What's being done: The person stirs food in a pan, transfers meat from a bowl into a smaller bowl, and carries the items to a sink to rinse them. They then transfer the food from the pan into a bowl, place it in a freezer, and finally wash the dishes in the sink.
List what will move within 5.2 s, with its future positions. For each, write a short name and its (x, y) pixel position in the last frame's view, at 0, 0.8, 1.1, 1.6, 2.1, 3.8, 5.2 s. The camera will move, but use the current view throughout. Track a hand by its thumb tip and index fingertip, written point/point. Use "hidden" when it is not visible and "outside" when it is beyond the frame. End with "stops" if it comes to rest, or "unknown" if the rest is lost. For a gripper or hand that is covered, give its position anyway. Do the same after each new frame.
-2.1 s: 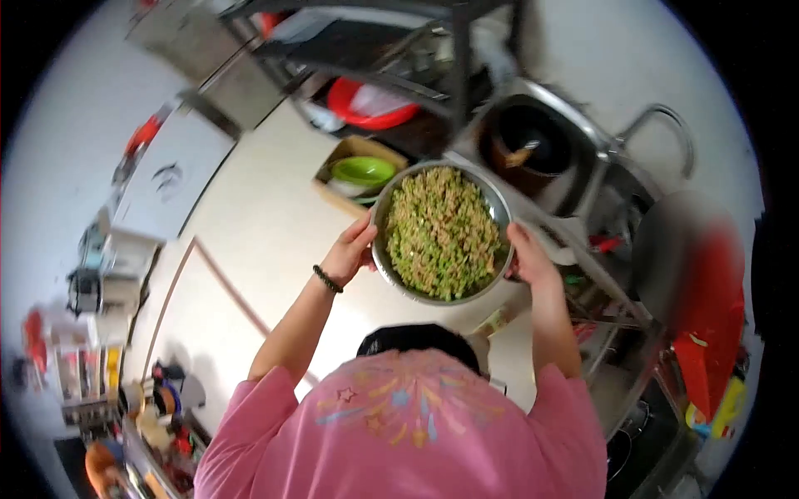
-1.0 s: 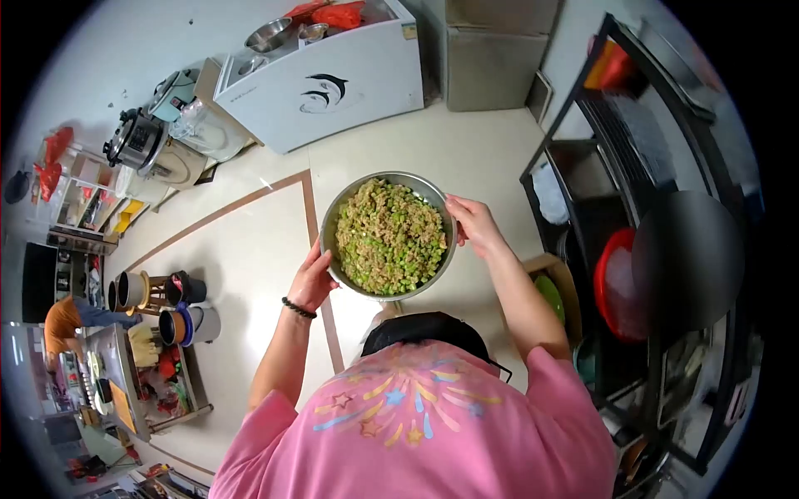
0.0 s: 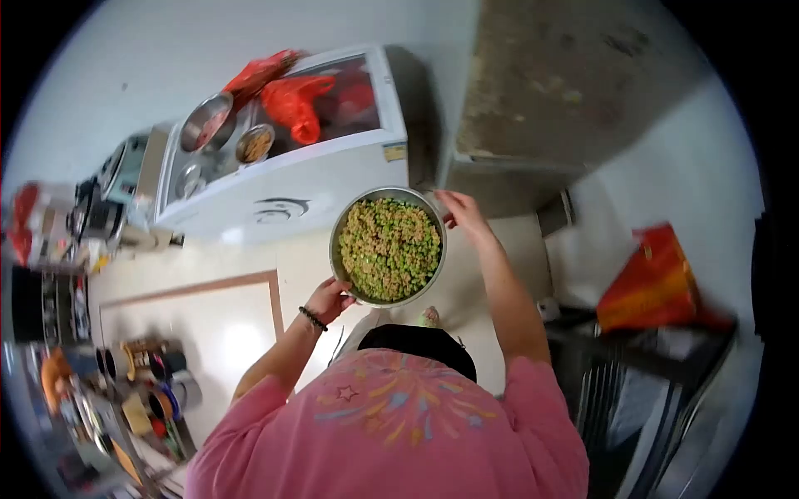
large steel bowl of minced meat and green beans: (388, 246) (365, 181) (423, 186) (473, 186) (463, 186) (490, 121) hidden
lower refrigerator door: (506, 192) (481, 190) (557, 182) (577, 179) (570, 180) hidden (564, 166)
left hand: (349, 285)/(353, 280) (331, 216)/(334, 215) (381, 214)/(384, 211) (444, 186)/(446, 188) (436, 182)/(440, 183) (471, 119)/(476, 120) (422, 195)/(417, 198)
right hand: (446, 199)/(443, 199) (492, 191)/(490, 175) (552, 207)/(554, 205) (606, 212)/(617, 216) (616, 188)/(625, 186) unknown

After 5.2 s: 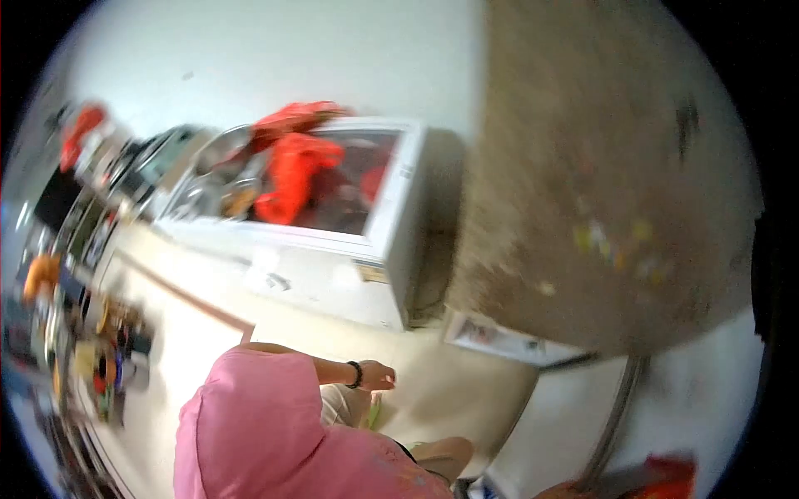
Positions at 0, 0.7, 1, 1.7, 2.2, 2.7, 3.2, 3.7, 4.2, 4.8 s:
lower refrigerator door: (564, 427) (481, 384) (459, 391) hidden hidden hidden hidden hidden hidden hidden
shallow steel dish: (200, 193) (200, 193) (200, 193) (200, 193) (153, 230) (113, 481) outside outside hidden hidden
clear plastic wrap: hidden (181, 219) (181, 219) (190, 218) (150, 234) (87, 457) outside outside outside hidden
left hand: (393, 388)/(391, 383) outside outside (175, 463)/(181, 467) (162, 460)/(168, 464) (120, 497)/(125, 497) outside outside unknown
right hand: (587, 483)/(600, 493) (483, 379)/(488, 382) (379, 369)/(384, 374) (208, 220)/(213, 223) (159, 222)/(162, 220) (94, 452)/(98, 456) (152, 419)/(153, 416) outside outside outside

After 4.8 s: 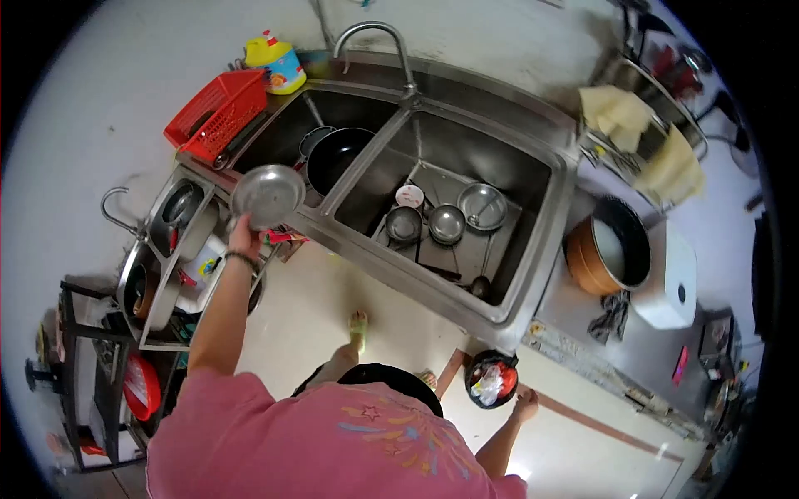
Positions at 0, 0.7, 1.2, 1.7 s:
shallow steel dish: (267, 196) (296, 129) (307, 125) hidden
left hand: (249, 211)/(253, 211) (288, 130)/(287, 125) (307, 141)/(305, 130) (407, 431)/(431, 430)
right hand: (530, 392)/(531, 389) (416, 284)/(423, 285) (380, 379)/(396, 385) outside

